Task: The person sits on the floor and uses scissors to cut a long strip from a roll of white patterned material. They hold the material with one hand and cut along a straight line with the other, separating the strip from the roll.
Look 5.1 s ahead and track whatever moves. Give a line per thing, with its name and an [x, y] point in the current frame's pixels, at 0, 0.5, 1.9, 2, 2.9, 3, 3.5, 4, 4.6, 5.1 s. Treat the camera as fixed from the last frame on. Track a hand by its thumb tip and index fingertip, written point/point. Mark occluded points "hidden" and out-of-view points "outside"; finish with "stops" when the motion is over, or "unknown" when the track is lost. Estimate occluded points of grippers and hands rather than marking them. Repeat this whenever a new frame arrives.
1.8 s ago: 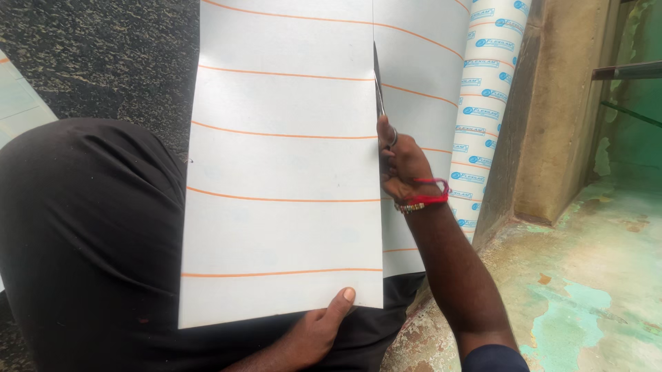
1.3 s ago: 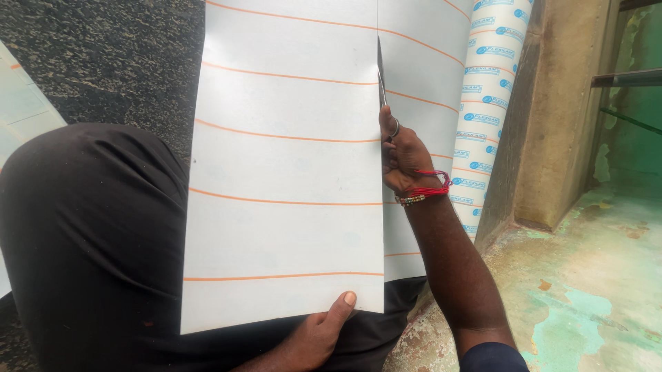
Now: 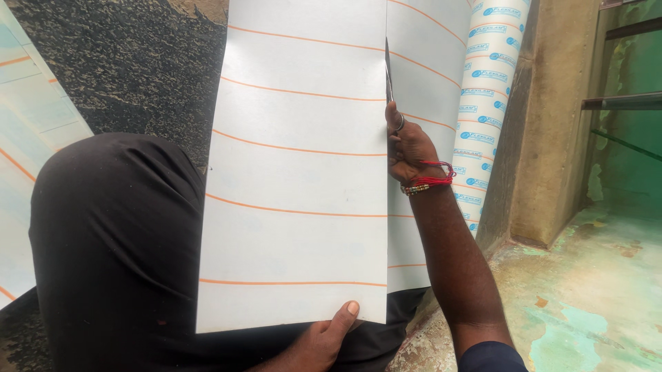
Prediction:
metal scissors: [391, 90] [390, 78] [476, 333] [471, 330] [437, 297] [442, 308] [452, 321] [411, 319] [430, 362] [480, 326]
white sheet with orange stripes: [323, 165] [323, 162] [451, 173] [465, 179] [429, 187] [433, 195] [432, 223] [552, 278] [552, 278] [383, 219]
white roll with blue logos: [484, 112] [484, 112] [484, 112] [484, 112] [461, 200] [465, 210] [465, 214] [492, 238] stops
left hand: [352, 302]/[355, 321] [353, 300]/[355, 315] [270, 241]/[279, 238] [273, 238]/[274, 238] [194, 221]/[165, 200] [198, 218]/[167, 198] [235, 230]/[188, 202] [405, 316]/[425, 292] [426, 364]/[437, 331] [313, 155]/[277, 130]
right hand: [398, 102]/[385, 123] [397, 90]/[388, 112] [473, 315]/[449, 310] [471, 315]/[449, 309] [438, 277]/[444, 288] [445, 284]/[451, 296] [443, 292]/[449, 294] [384, 320]/[394, 320] [408, 344]/[406, 339] [454, 337]/[441, 328]

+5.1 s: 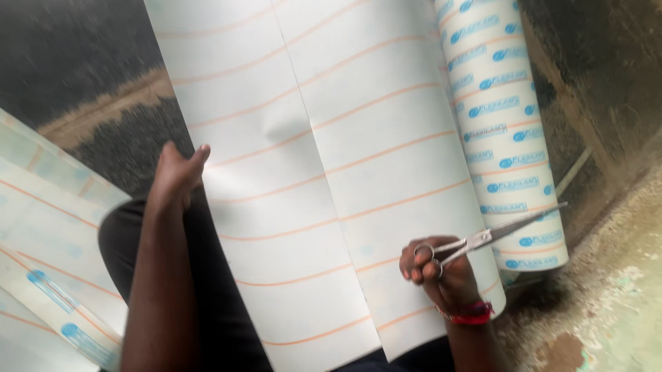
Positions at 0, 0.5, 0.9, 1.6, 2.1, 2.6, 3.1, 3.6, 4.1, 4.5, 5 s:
metal scissors: [479, 240] [473, 221] [439, 191] [348, 178] [320, 134] [320, 130] [316, 125] [316, 122] [312, 123] [312, 117] [311, 109]
white sheet with orange stripes: [310, 165] [294, 189] [274, 180] [258, 168] [252, 167] [242, 167] stops
left hand: [206, 151]/[170, 151] [177, 165]/[180, 157] [181, 170]/[181, 153] [180, 176]/[180, 167] [174, 181]/[169, 165] [175, 183]/[171, 166] [177, 184]/[172, 168] stops
right hand: [427, 272]/[417, 264] [436, 264]/[422, 257] [434, 254]/[419, 249] [358, 199]/[374, 228] [334, 160]/[368, 185] [337, 150]/[369, 172] [333, 153]/[369, 174] [331, 147]/[369, 166] [323, 147]/[363, 165] [323, 142]/[361, 158] [322, 134]/[361, 149]

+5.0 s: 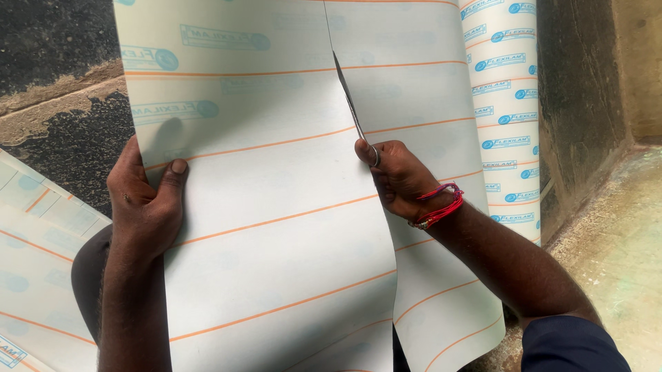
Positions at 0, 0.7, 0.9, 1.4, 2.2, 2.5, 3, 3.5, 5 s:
metal scissors: [352, 109] [350, 96] [348, 94] [348, 85] [345, 71] [344, 65] [343, 59] [344, 52] [335, 17]
white sheet with orange stripes: [300, 176] [300, 174] [300, 174] [301, 172] [299, 168] [299, 165] [299, 164] [299, 163] [295, 150]
right hand: [361, 140]/[391, 162] [360, 121]/[382, 147] [357, 118]/[379, 142] [361, 103]/[371, 126] [359, 94]/[379, 119] [360, 85]/[364, 105] [357, 72]/[366, 93] [361, 69]/[356, 77] [348, 29]/[349, 41]

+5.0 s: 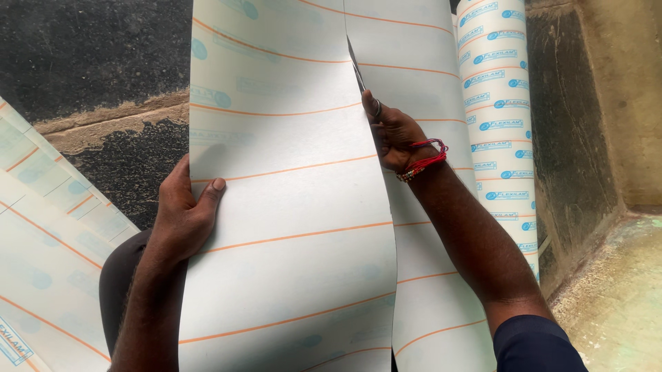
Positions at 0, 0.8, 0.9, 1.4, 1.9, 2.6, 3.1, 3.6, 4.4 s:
metal scissors: [361, 83] [358, 66] [358, 65] [359, 67] [355, 53] [456, 226] [500, 300] [504, 298] hidden
white sheet with orange stripes: [319, 188] [316, 181] [316, 180] [316, 184] [314, 175] [289, 169] [303, 179] [352, 157] [354, 122]
white roll with blue logos: [501, 150] [501, 150] [501, 150] [501, 150] [501, 150] [497, 187] [471, 170] [469, 179] [491, 179]
left hand: [219, 181]/[217, 163] [217, 179]/[212, 155] [217, 178]/[212, 154] [217, 182]/[213, 160] [214, 183]/[214, 165] [170, 181]/[147, 137] [150, 228]/[137, 182] [89, 233]/[119, 188] [138, 248]/[156, 229]
right hand: [371, 92]/[371, 101] [367, 71]/[367, 89] [367, 73]/[369, 87] [367, 74]/[363, 86] [363, 64]/[356, 70] [499, 268]/[499, 273] [491, 286]/[499, 290] [479, 287]/[487, 299] [508, 307]/[514, 314]

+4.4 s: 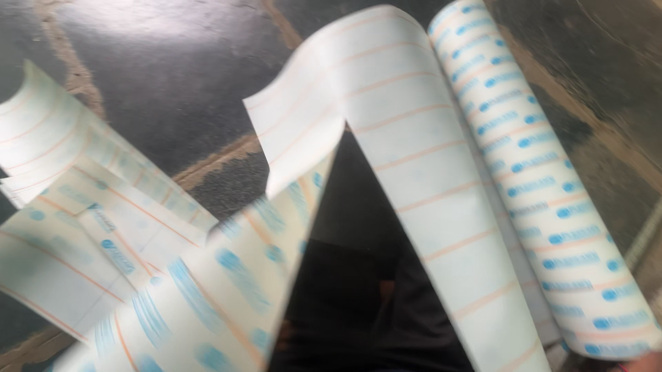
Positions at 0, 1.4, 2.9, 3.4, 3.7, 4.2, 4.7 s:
metal scissors: hidden [433, 198] [393, 158] [395, 158] [396, 154] [395, 150] [385, 142]
white sheet with orange stripes: [367, 155] [378, 241] [382, 235] [383, 234] [385, 235] [379, 238] [374, 217]
left hand: [221, 278]/[235, 269] [288, 208]/[284, 199] [295, 216]/[296, 200] stops
right hand: [620, 318]/[634, 327] [434, 230]/[447, 246] [401, 163]/[426, 188] [405, 164]/[429, 185] [403, 159]/[420, 181] [399, 157]/[423, 177] [390, 153]/[418, 172]

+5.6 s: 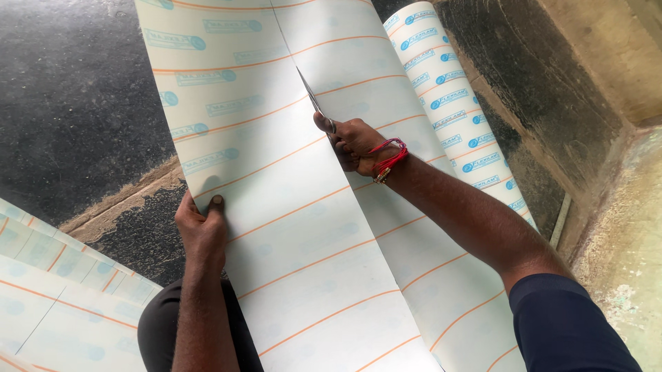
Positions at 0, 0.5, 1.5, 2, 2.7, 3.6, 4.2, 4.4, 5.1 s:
metal scissors: [316, 104] [323, 110] [330, 117] [318, 96] [319, 88] [315, 80] [312, 73] [315, 78] [309, 53]
white sheet with orange stripes: [305, 191] [305, 194] [300, 192] [301, 189] [310, 187] [312, 183] [310, 181] [310, 179] [303, 173]
left hand: [218, 198]/[219, 185] [218, 195]/[215, 184] [213, 190]/[212, 180] [213, 188]/[210, 179] [213, 182]/[210, 172] stops
right hand: [319, 113]/[351, 135] [332, 121]/[356, 150] [341, 130]/[352, 165] [325, 105]/[355, 134] [326, 97]/[352, 125] [323, 89]/[346, 114] [321, 83]/[341, 107] [321, 85]/[346, 107] [314, 66]/[340, 90]

